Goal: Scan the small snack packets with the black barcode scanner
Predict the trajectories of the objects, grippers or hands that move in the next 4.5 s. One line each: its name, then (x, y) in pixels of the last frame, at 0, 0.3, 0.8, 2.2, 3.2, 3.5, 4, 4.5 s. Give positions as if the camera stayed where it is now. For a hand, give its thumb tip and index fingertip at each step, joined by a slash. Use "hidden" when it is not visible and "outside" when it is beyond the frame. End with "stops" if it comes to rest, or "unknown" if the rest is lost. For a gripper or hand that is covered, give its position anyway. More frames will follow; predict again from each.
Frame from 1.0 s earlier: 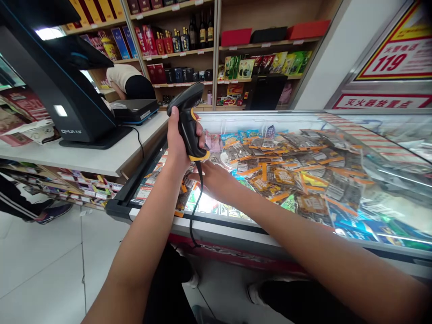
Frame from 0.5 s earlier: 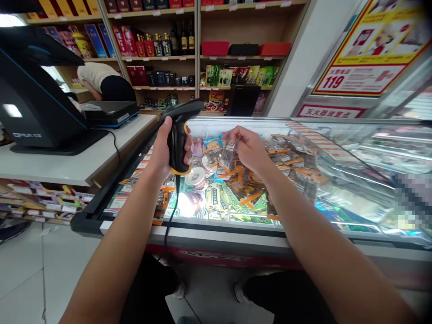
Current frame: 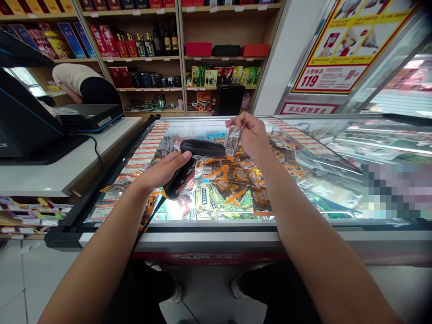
black and yellow barcode scanner: (189, 160) (190, 162) (159, 137) (146, 183) (209, 152) (211, 154) (216, 157) (212, 153)
small orange-edged snack packet: hidden hidden hidden (174, 161) (249, 133) (253, 132) (254, 133) hidden
left hand: (191, 152)/(190, 177) (191, 152)/(189, 179) (146, 116)/(170, 135) (137, 169)/(154, 182) (213, 130)/(219, 149) (215, 138)/(222, 154) (221, 145)/(224, 162) (214, 138)/(219, 155)
right hand: (236, 124)/(239, 130) (237, 126)/(239, 130) (233, 161)/(227, 168) (172, 174)/(176, 146) (265, 107)/(247, 103) (263, 107)/(242, 111) (263, 104)/(239, 116) unknown

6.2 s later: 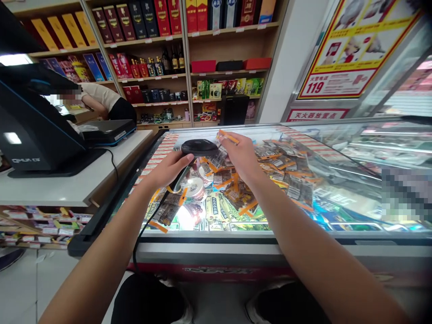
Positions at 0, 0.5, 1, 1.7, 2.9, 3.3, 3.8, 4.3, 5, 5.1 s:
black and yellow barcode scanner: (189, 157) (199, 171) (169, 157) (147, 146) (186, 168) (184, 167) (183, 165) (166, 157) (157, 153) (158, 152)
small orange-edged snack packet: (221, 153) (230, 147) (256, 152) hidden hidden hidden hidden hidden hidden hidden
small orange-edged snack packet: hidden hidden hidden (174, 194) (219, 142) (221, 141) (222, 140) hidden hidden hidden
small orange-edged snack packet: (167, 210) (167, 210) (167, 210) (167, 210) (167, 210) (167, 210) (167, 210) (167, 210) (187, 169) (194, 159)
left hand: (193, 155)/(192, 170) (201, 177)/(194, 184) (159, 141)/(179, 155) (128, 129)/(158, 144) (187, 169)/(182, 181) (187, 168)/(182, 180) (183, 164)/(181, 179) (160, 142)/(177, 155) (146, 133)/(169, 150) (149, 135)/(171, 151)
right hand: (218, 137)/(216, 137) (231, 131)/(229, 135) (255, 136)/(259, 143) (171, 201)/(175, 187) (216, 146)/(219, 146) (218, 145)/(220, 146) (224, 140)/(225, 138) (241, 145)/(242, 140) (192, 172)/(194, 171) (197, 162)/(201, 163)

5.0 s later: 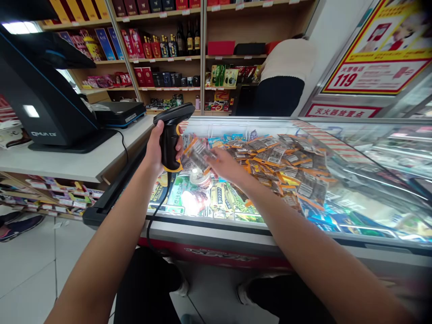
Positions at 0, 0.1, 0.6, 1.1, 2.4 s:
black and yellow barcode scanner: (170, 135) (171, 134) (197, 150) (197, 151) (156, 128)
small orange-edged snack packet: (198, 155) (206, 145) (232, 132) (233, 130) hidden
left hand: (161, 113)/(182, 133) (164, 115)/(183, 134) (198, 151)/(193, 167) (198, 153)/(192, 164) (141, 110)/(164, 127)
right hand: (202, 158)/(204, 158) (208, 149)/(212, 151) (225, 138)/(232, 140) (226, 137)/(234, 141) unknown

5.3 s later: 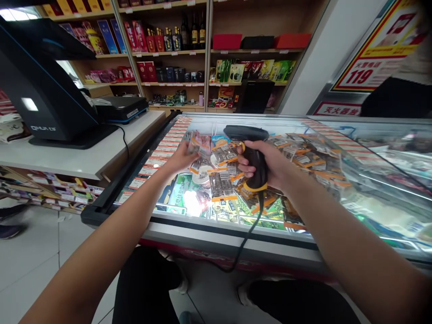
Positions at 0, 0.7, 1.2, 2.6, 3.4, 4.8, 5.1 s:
black and yellow barcode scanner: (252, 155) (241, 169) (251, 158) (246, 165) (255, 152) (264, 150) (299, 129)
small orange-edged snack packet: hidden (189, 142) (172, 157) hidden (167, 162) stops
small orange-edged snack packet: (222, 185) (222, 185) (222, 185) (186, 148) hidden hidden hidden
small orange-edged snack packet: (225, 156) (225, 156) (225, 156) hidden (228, 153) (188, 148) (181, 154)
right hand: (241, 142)/(242, 151) (226, 158)/(234, 168) (238, 148)/(238, 154) (229, 159)/(238, 166) (246, 138)/(244, 148) (256, 135)/(252, 145) (296, 115)/(287, 122)

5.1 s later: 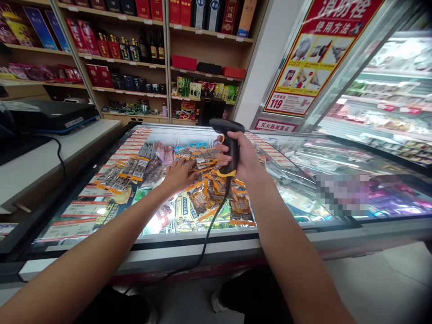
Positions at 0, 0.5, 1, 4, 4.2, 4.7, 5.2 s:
black and yellow barcode scanner: (230, 144) (227, 147) (220, 155) (207, 165) (213, 159) (213, 157) (207, 166)
small orange-edged snack packet: hidden (190, 171) (182, 163) hidden hidden hidden hidden
small orange-edged snack packet: hidden hidden hidden (159, 152) (149, 162) (142, 167) hidden
small orange-edged snack packet: hidden hidden hidden (190, 171) (190, 171) (192, 167) (169, 159)
left hand: (197, 171)/(195, 162) (194, 176)/(189, 169) (183, 168)/(181, 158) (160, 153)/(158, 146) (149, 160)/(144, 150) (196, 172)/(183, 157) (168, 151)/(168, 147)
right hand: (226, 133)/(222, 138) (221, 137)/(218, 142) (211, 146)/(211, 153) (195, 157)/(201, 166) (203, 150)/(204, 156) (203, 146)/(205, 153) (195, 160)/(200, 169)

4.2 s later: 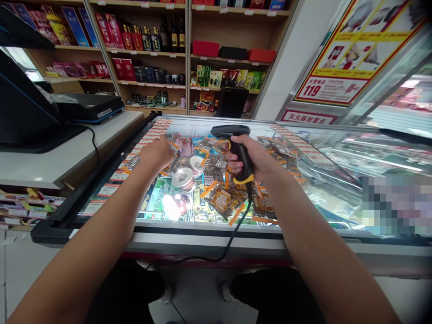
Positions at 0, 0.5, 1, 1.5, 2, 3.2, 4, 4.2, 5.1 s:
black and yellow barcode scanner: (239, 149) (240, 148) (233, 158) (229, 158) (236, 153) (231, 159) (242, 148) (241, 148) (239, 151)
small orange-edged snack packet: (215, 163) (216, 158) (194, 147) (187, 152) (169, 159) (153, 161) (153, 161) hidden hidden
small orange-edged snack packet: hidden hidden (212, 175) (212, 175) (212, 175) (190, 146) (173, 162) (173, 162) hidden
small orange-edged snack packet: (223, 202) (223, 202) (223, 202) (223, 202) (223, 202) (223, 202) (223, 202) (215, 196) (184, 163)
left hand: (170, 149)/(166, 139) (217, 164)/(204, 148) (190, 141)/(190, 137) (187, 139)/(188, 138) (164, 142)/(168, 141) (193, 151)/(186, 143) (203, 212)/(217, 184) (199, 195)/(213, 175) (194, 147)/(187, 148)
right hand: (229, 139)/(229, 147) (230, 136)/(230, 144) (220, 150)/(223, 160) (218, 154)/(223, 165) (226, 144)/(227, 151) (219, 152)/(224, 162) (232, 138)/(232, 145) (230, 139)/(231, 146) (228, 141)/(230, 148)

